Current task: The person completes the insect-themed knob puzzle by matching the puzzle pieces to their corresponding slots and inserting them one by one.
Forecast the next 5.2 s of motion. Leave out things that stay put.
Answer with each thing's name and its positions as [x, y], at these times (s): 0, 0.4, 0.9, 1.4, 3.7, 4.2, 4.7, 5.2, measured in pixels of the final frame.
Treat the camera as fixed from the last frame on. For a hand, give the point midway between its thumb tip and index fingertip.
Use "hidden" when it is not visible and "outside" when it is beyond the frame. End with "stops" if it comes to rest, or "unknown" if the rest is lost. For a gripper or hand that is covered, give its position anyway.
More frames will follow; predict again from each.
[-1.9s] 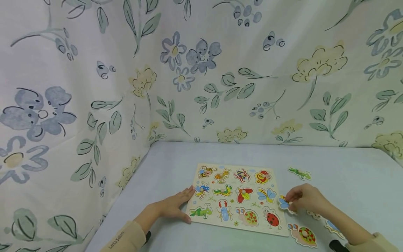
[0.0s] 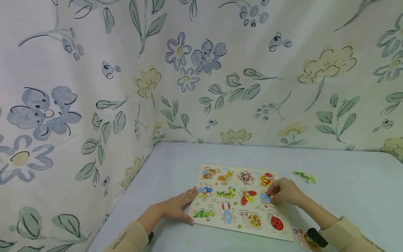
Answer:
green grasshopper puzzle piece: [305, 177] [305, 177] [305, 177] [305, 177] hidden hidden [298, 175] [288, 177]

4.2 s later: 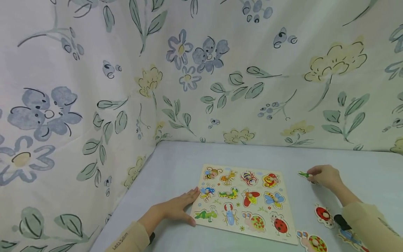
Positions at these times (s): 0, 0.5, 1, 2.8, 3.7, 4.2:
green grasshopper puzzle piece: hidden [303, 177] [292, 178] [256, 198] [241, 209] [228, 215]

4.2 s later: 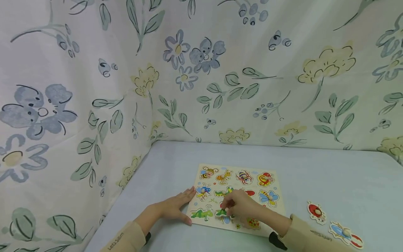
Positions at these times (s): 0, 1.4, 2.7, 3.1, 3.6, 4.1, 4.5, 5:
green grasshopper puzzle piece: [224, 213] [202, 215] stops
right hand: [224, 215] [206, 216] [198, 217] [198, 217] [203, 212] [214, 215] [228, 215] [251, 217]

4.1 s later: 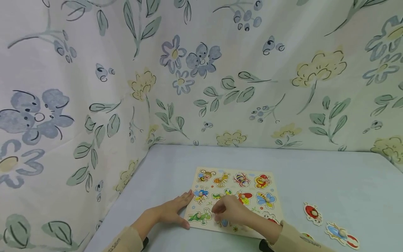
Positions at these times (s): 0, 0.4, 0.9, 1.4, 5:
blue and red stag beetle puzzle piece: [341, 235] [341, 235] [341, 235] [341, 235] [311, 217]
right hand: [212, 218] [226, 217] [249, 219] [267, 218] [310, 218]

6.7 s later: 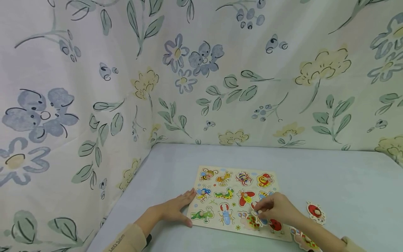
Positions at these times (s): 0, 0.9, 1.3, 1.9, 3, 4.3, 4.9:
blue and red stag beetle puzzle piece: [259, 213] [237, 215] [228, 214] stops
right hand: [256, 216] [235, 217] [228, 215] [224, 218] [223, 218] [240, 215] [258, 218]

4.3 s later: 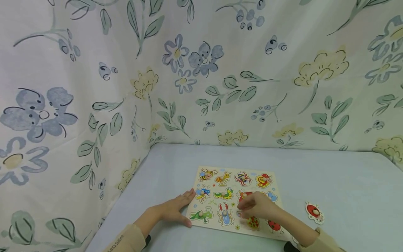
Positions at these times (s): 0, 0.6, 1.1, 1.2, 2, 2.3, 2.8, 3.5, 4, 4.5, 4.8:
snail puzzle piece: [296, 241] [296, 241] [296, 241] [296, 241] [305, 239] [305, 239] [305, 240] [285, 230] [269, 227] [256, 225] [250, 222]
right hand: [239, 215] [257, 218] [275, 225] [280, 226] [305, 239] [304, 241] [303, 241] [285, 232] [266, 230] [253, 228] [249, 225]

